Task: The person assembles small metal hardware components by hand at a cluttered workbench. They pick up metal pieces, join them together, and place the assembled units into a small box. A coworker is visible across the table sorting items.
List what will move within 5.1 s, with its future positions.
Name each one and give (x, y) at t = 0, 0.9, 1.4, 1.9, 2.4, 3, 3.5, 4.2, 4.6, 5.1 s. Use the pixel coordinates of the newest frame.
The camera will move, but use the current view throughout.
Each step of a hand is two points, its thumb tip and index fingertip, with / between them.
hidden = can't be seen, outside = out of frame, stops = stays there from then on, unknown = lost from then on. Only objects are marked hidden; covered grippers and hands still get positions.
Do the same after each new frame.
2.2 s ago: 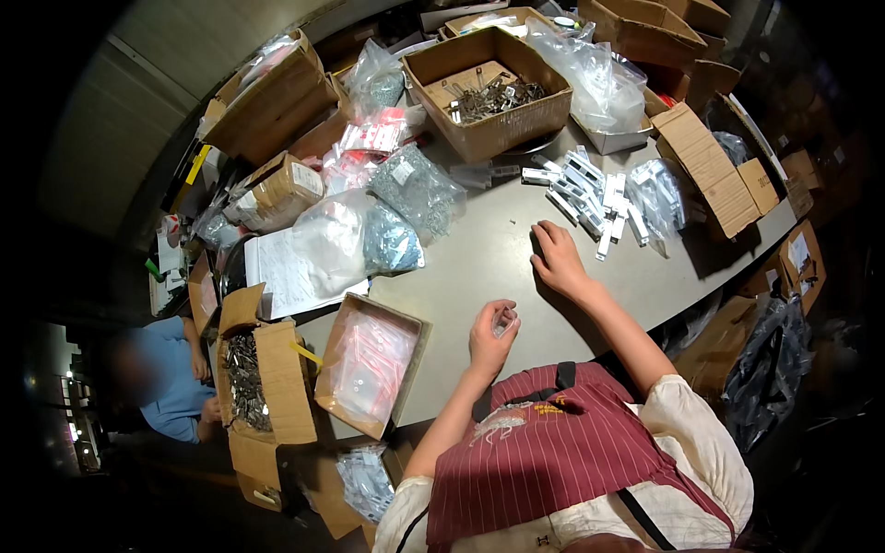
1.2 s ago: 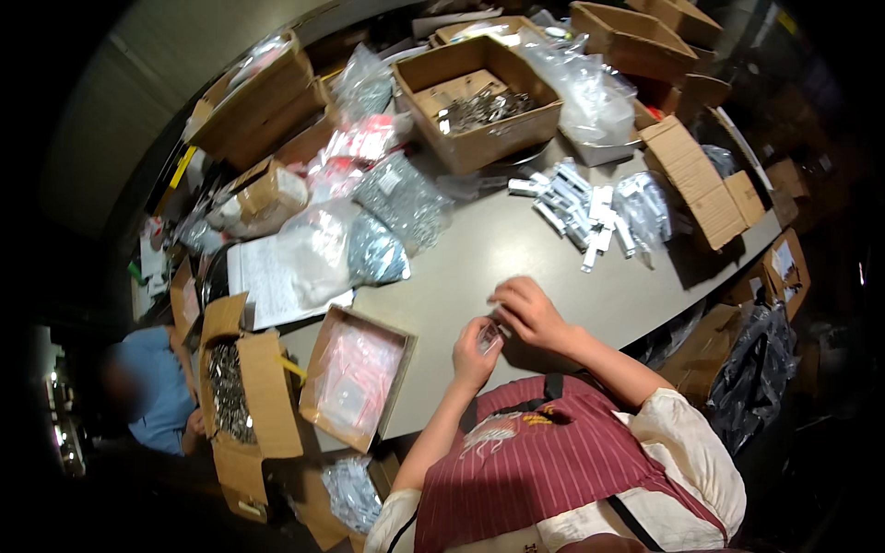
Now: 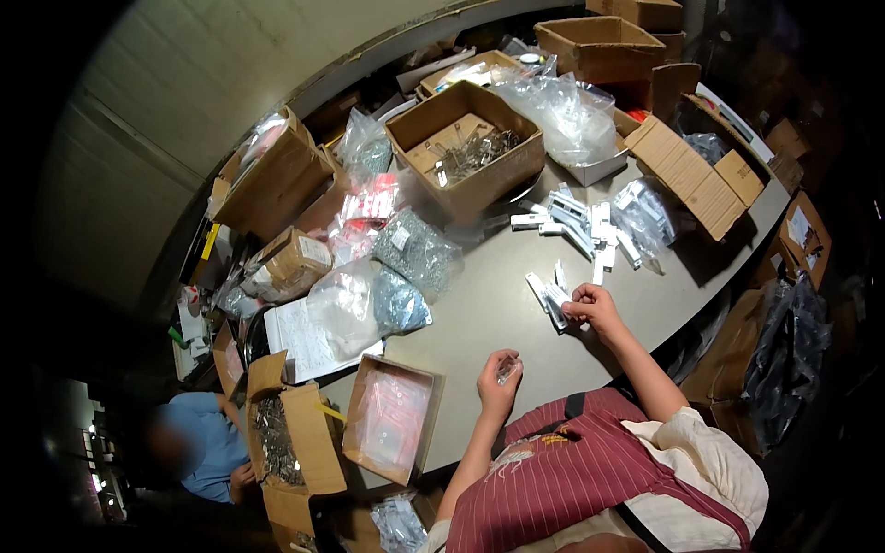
small clear zip bag: (506, 369) (483, 368) (499, 371) (501, 370) (501, 370) (501, 373) (516, 375) (522, 401) stops
white metal sliding latch: (543, 300) (501, 369) (520, 372) (521, 372) (522, 374) (526, 378) (532, 342) (513, 358) (514, 362) (504, 365)
white metal sliding latch: (556, 304) (509, 364) (535, 362) (532, 367) (535, 370) (537, 373) (549, 339) (520, 355) stops
spare white metal sliding latches: (564, 286) (536, 316) (569, 268) stops
left hand: (518, 364)/(513, 357) (498, 361)/(485, 357) (514, 367)/(507, 357) (517, 369)/(511, 357) (519, 370)/(512, 360) (521, 376)/(512, 363) (540, 381)/(535, 364) (537, 372)/(542, 370) (531, 372)/(539, 377) (514, 360)/(539, 375)
right hand: (564, 306)/(573, 304) (529, 367)/(524, 355) (526, 361)/(524, 347) (526, 358)/(526, 354) (528, 360)/(528, 358) (528, 364)/(528, 361) (541, 329)/(534, 320) (507, 351)/(500, 344) (509, 349)/(500, 337) (515, 341)/(506, 350)

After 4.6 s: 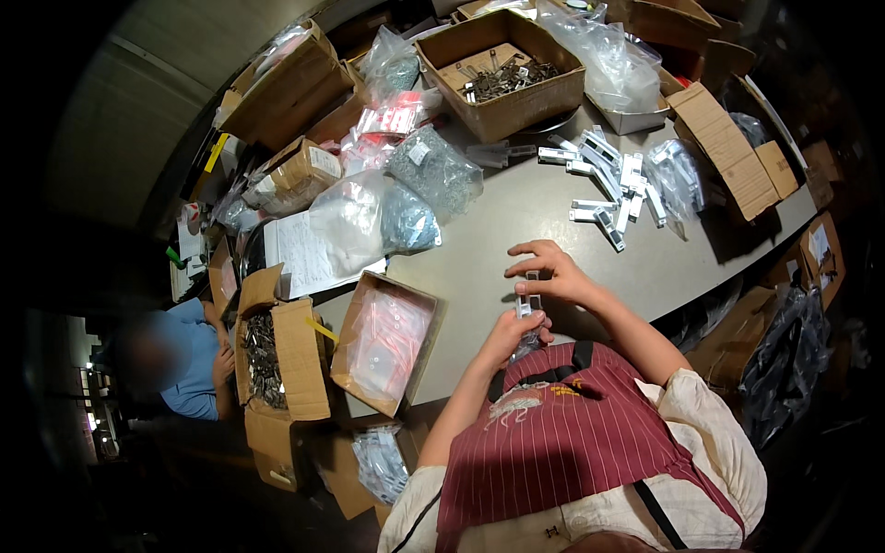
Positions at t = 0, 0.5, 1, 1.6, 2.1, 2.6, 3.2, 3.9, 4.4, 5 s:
small clear zip bag: (526, 341) (523, 340) (526, 343) (528, 344) (527, 344) (527, 308) (538, 327) (528, 316) (527, 321) (526, 330)
white metal sliding latch: (523, 299) (512, 299) (515, 305) (519, 310) (515, 308) (516, 298) (525, 300) (522, 302) (520, 300) (521, 324)
white metal sliding latch: (534, 294) (530, 293) (526, 301) (530, 302) (528, 302) (529, 293) (538, 290) (528, 294) (529, 296) (532, 322)
left hand: (538, 311)/(545, 319) (524, 295)/(547, 315) (535, 309)/(546, 326) (537, 314)/(549, 328) (529, 312)/(547, 316) (548, 323)/(551, 305) (546, 310)/(562, 303) (547, 316)/(551, 296) (546, 314)/(556, 297) (540, 312)/(548, 301)
right hand: (519, 284)/(511, 269) (527, 275)/(516, 284) (521, 292)/(511, 290) (526, 294)/(516, 289) (523, 301)/(516, 284) (519, 289)/(517, 276) (533, 286)/(526, 273) (526, 290)/(522, 278) (530, 287)/(524, 272) (529, 295)/(520, 284)

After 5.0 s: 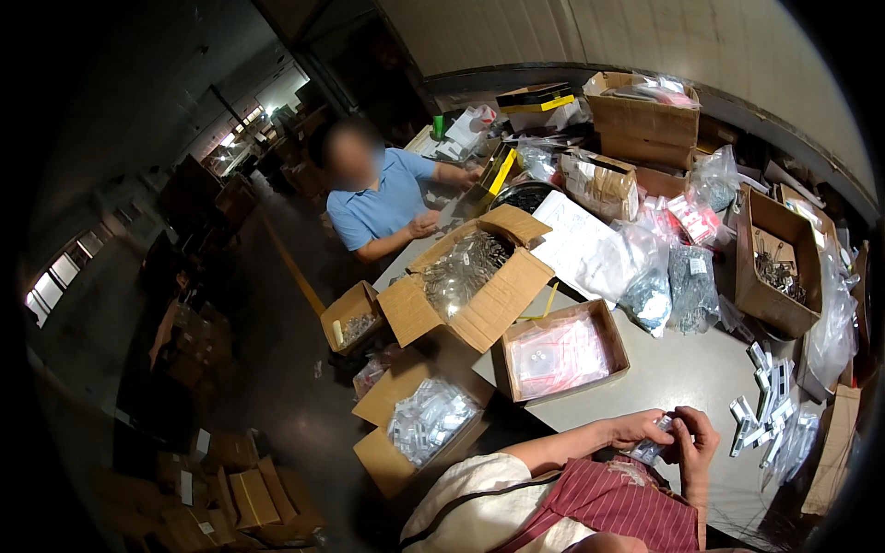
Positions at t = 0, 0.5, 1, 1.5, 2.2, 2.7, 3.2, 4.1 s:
small clear zip bag: (651, 442) (641, 443) (640, 444) (671, 425) stops
white metal sliding latch: (653, 435) (635, 441) (634, 442) (667, 420) (663, 420) (659, 428) stops
white metal sliding latch: (660, 441) (644, 447) (642, 448) (675, 429) (672, 427) stops
left hand: (671, 440)/(679, 438) (673, 433)/(694, 420) (669, 434)/(691, 419) (659, 448)/(662, 443) (658, 440)/(664, 437) (657, 458)/(664, 450) (658, 448)/(665, 438) (656, 445)/(667, 437)
right hand: (677, 423)/(680, 411) (660, 448)/(665, 421) (663, 432)/(664, 423) (690, 419)/(689, 414) (674, 426)/(678, 414) (677, 428)/(680, 421) (680, 424)/(683, 421) (671, 426)/(678, 420)

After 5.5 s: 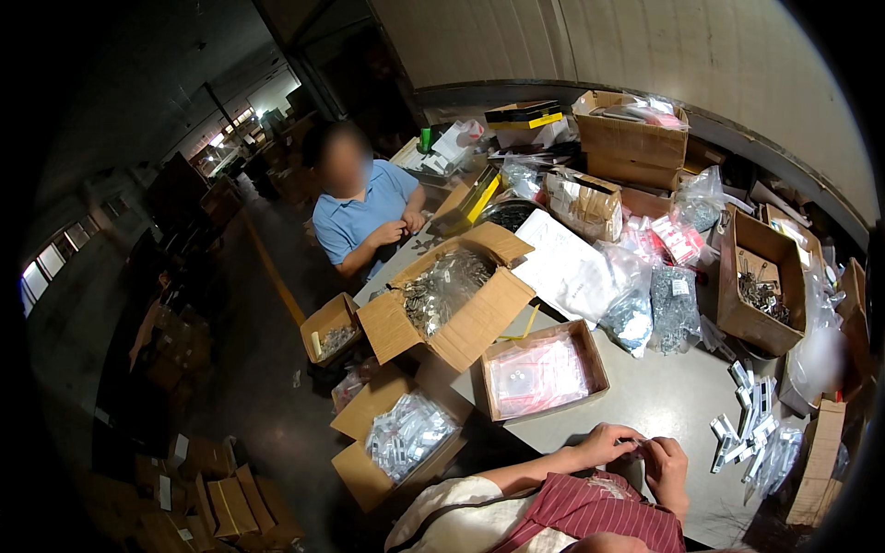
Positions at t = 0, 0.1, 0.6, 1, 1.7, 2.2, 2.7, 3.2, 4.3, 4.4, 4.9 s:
small clear zip bag: (636, 447) (636, 445) (637, 445) (632, 447) (634, 449) (630, 449) (626, 444) (643, 437) (653, 435) (652, 440) (616, 438)
white metal sliding latch: hidden hidden hidden hidden hidden hidden hidden (640, 435) (645, 432) (646, 437) (607, 434)
white metal sliding latch: hidden hidden hidden hidden hidden hidden hidden (646, 442) (659, 440) (657, 446) (626, 443)
left hand: (631, 446)/(640, 436) (631, 440)/(637, 434) (631, 437)/(631, 432) (630, 439)/(631, 434) (633, 438)/(632, 433) (630, 431)/(628, 428) (625, 426)/(623, 422) (630, 442)/(641, 414) (644, 446)/(651, 440) (643, 453)/(650, 445) (610, 454)/(617, 446)
right hand: (646, 454)/(647, 445) (645, 456)/(648, 443) (644, 448)/(649, 438) (638, 449)/(642, 444) (641, 447)/(645, 445) (640, 454)/(647, 450) (634, 461)/(643, 454) (660, 444)/(658, 449) (660, 430)/(663, 422) (661, 429)/(665, 423) (634, 417)/(634, 412)

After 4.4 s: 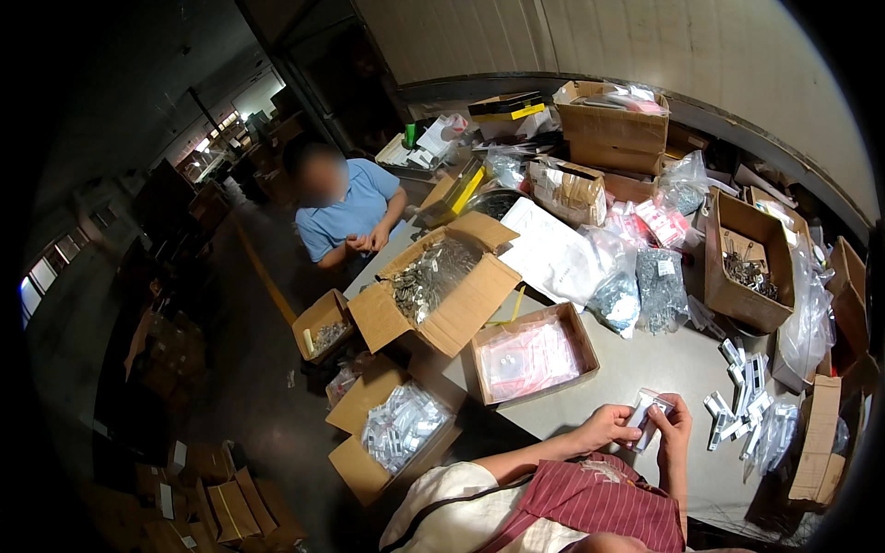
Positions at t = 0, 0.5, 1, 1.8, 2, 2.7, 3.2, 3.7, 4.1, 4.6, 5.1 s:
small clear zip bag: (646, 419) (609, 418) (449, 376) (408, 390) (402, 396) hidden hidden hidden hidden hidden hidden
white metal sliding latch: (639, 416) (600, 414) (444, 384) hidden hidden hidden hidden hidden hidden hidden hidden
white metal sliding latch: (651, 424) (619, 422) (461, 371) (409, 384) hidden hidden hidden hidden hidden hidden hidden
small clear zip bag: hidden hidden hidden hidden hidden hidden hidden (534, 348) (558, 365) (602, 428) (604, 426)
left hand: (637, 432)/(644, 424) (604, 434)/(610, 426) (467, 402)/(466, 383) (410, 396)/(415, 399) (397, 404)/(400, 402) (477, 421)/(482, 421) (542, 359)/(525, 343) (537, 339)/(521, 333) (565, 362)/(566, 357) (595, 399)/(601, 392) (606, 405)/(592, 404)
right hand: (654, 407)/(657, 401) (626, 396)/(625, 391) (603, 423)/(599, 418) (602, 440)/(597, 431) (602, 441)/(596, 432) (611, 434)/(601, 429) (606, 432)/(598, 427) (606, 430)/(597, 424) (615, 424)/(617, 401) (611, 412)/(609, 412) (613, 421)/(609, 420)

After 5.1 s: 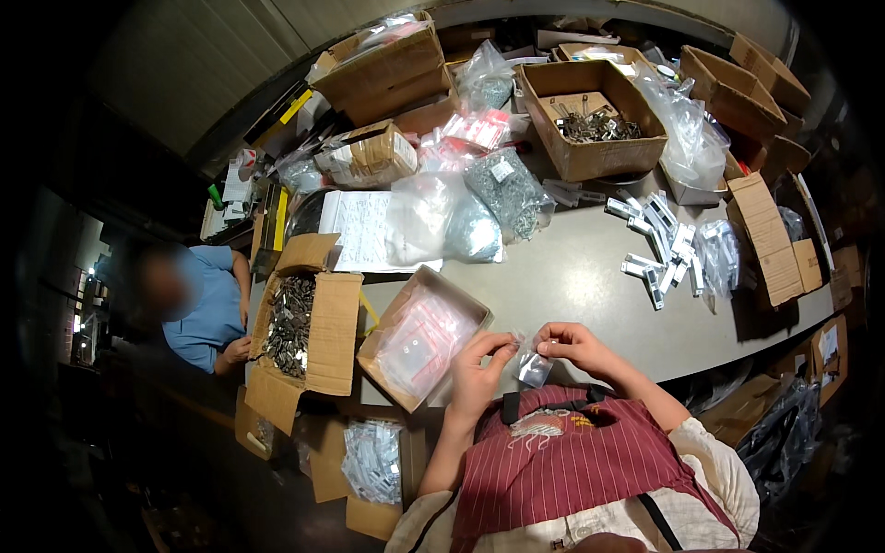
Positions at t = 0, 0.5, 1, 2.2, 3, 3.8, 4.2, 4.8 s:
small clear zip bag: (532, 362) (527, 344) (537, 339) stops
pinch of small screws: hidden hidden (530, 242) hidden hidden (559, 278) (561, 282) (578, 289)
left hand: (518, 346)/(504, 352) (530, 339)/(523, 322) (550, 338)/(549, 325) (547, 334)/(546, 320) stops
right hand: (538, 350)/(535, 351) (564, 357)/(539, 340) (536, 272)/(524, 256) (545, 303)/(545, 267) (556, 304)/(554, 273) (575, 284)/(562, 270) (572, 286)/(562, 278) (594, 299)/(580, 282)

